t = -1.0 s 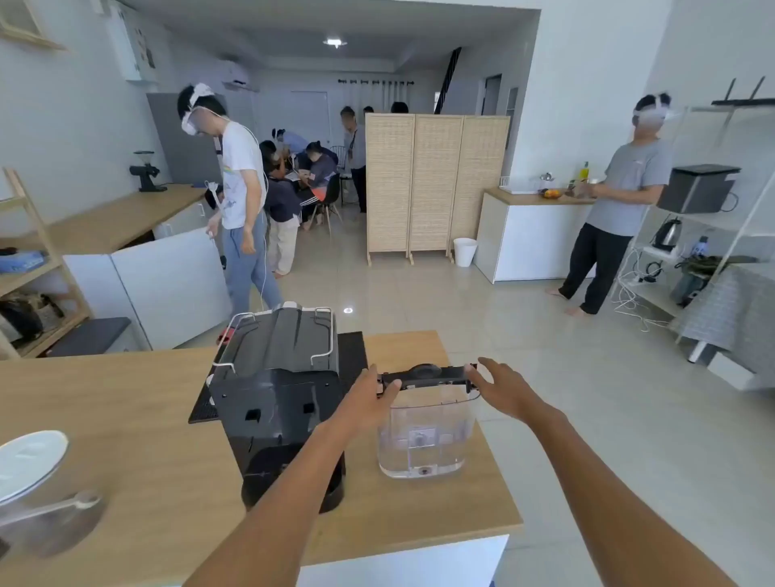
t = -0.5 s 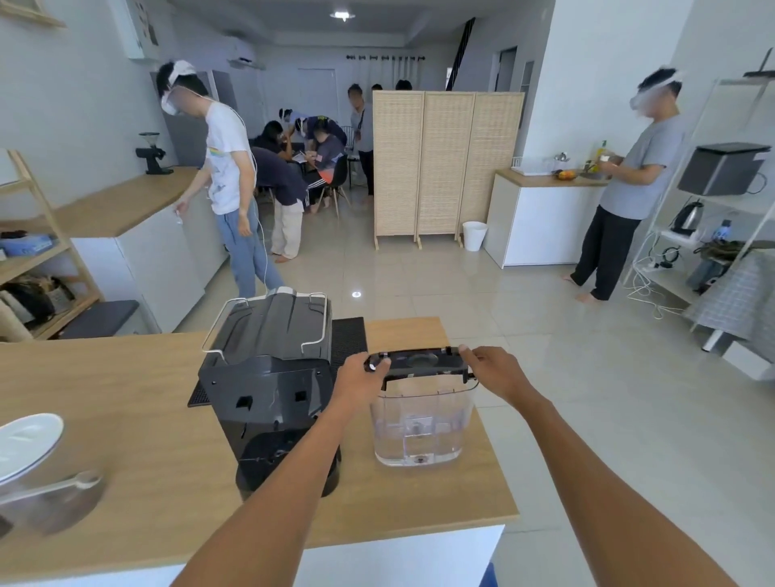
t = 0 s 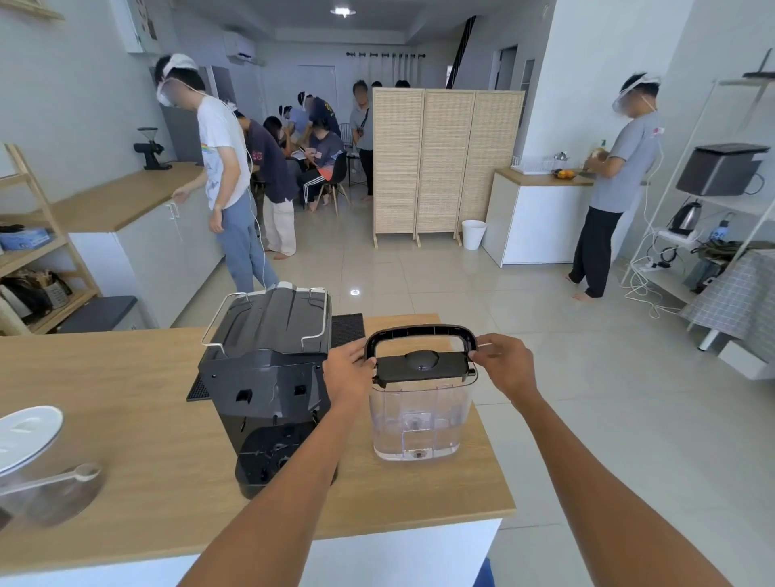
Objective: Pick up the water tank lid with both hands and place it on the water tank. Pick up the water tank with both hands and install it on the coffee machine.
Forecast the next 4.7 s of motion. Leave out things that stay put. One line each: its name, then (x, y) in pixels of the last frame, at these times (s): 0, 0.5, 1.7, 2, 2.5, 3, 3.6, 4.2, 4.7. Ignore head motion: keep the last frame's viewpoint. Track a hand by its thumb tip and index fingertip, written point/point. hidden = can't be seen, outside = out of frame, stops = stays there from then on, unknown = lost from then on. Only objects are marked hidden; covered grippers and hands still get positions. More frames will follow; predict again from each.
black water tank lid: (421, 363) (422, 361) (419, 370) (421, 369) (421, 369) (423, 368) (399, 360) (297, 359) (258, 359)
clear plastic water tank: (419, 418) (419, 418) (419, 418) (419, 418) (420, 417) (422, 417) (397, 420) (295, 427) (254, 425)
left hand: (371, 362)/(365, 339) (378, 355)/(379, 368) (392, 391)/(367, 358) (402, 388)/(363, 354) (402, 404)/(378, 355) (408, 406)/(382, 353) (379, 413)/(340, 343) (272, 415)/(229, 343) (233, 411)/(189, 345)
right hand: (470, 356)/(472, 350) (475, 345)/(470, 350) (447, 386)/(464, 349) (452, 380)/(476, 348) (439, 411)/(458, 352) (439, 409)/(458, 351) (422, 406)/(443, 341) (319, 408)/(345, 336) (277, 402)/(309, 336)

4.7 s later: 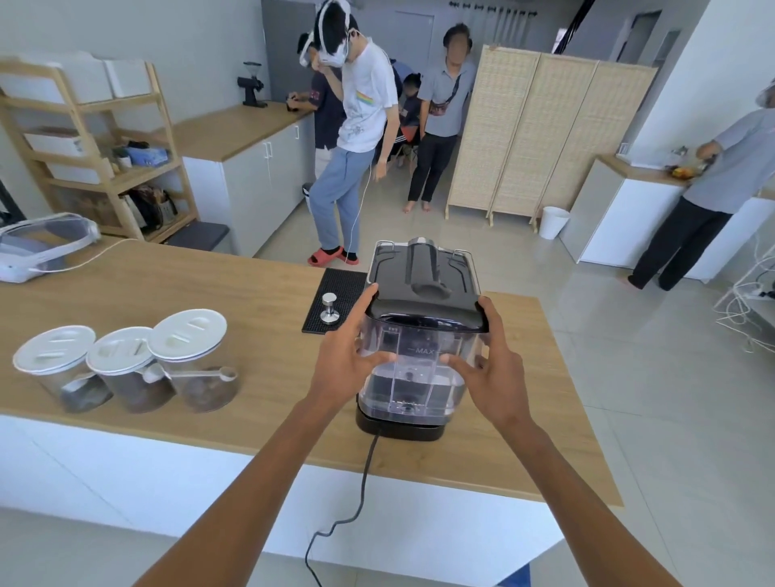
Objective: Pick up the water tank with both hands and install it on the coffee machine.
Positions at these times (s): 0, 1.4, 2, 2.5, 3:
black water tank lid: (427, 309) (419, 327) stops
left hand: (399, 352)/(372, 282) (396, 359)/(367, 303) (390, 360)/(361, 310) (384, 362)/(359, 307) (372, 370)/(349, 324)
right hand: (442, 353)/(483, 296) (432, 360)/(474, 315) (432, 363)/(479, 318) (433, 367)/(482, 322) (447, 373)/(485, 332)

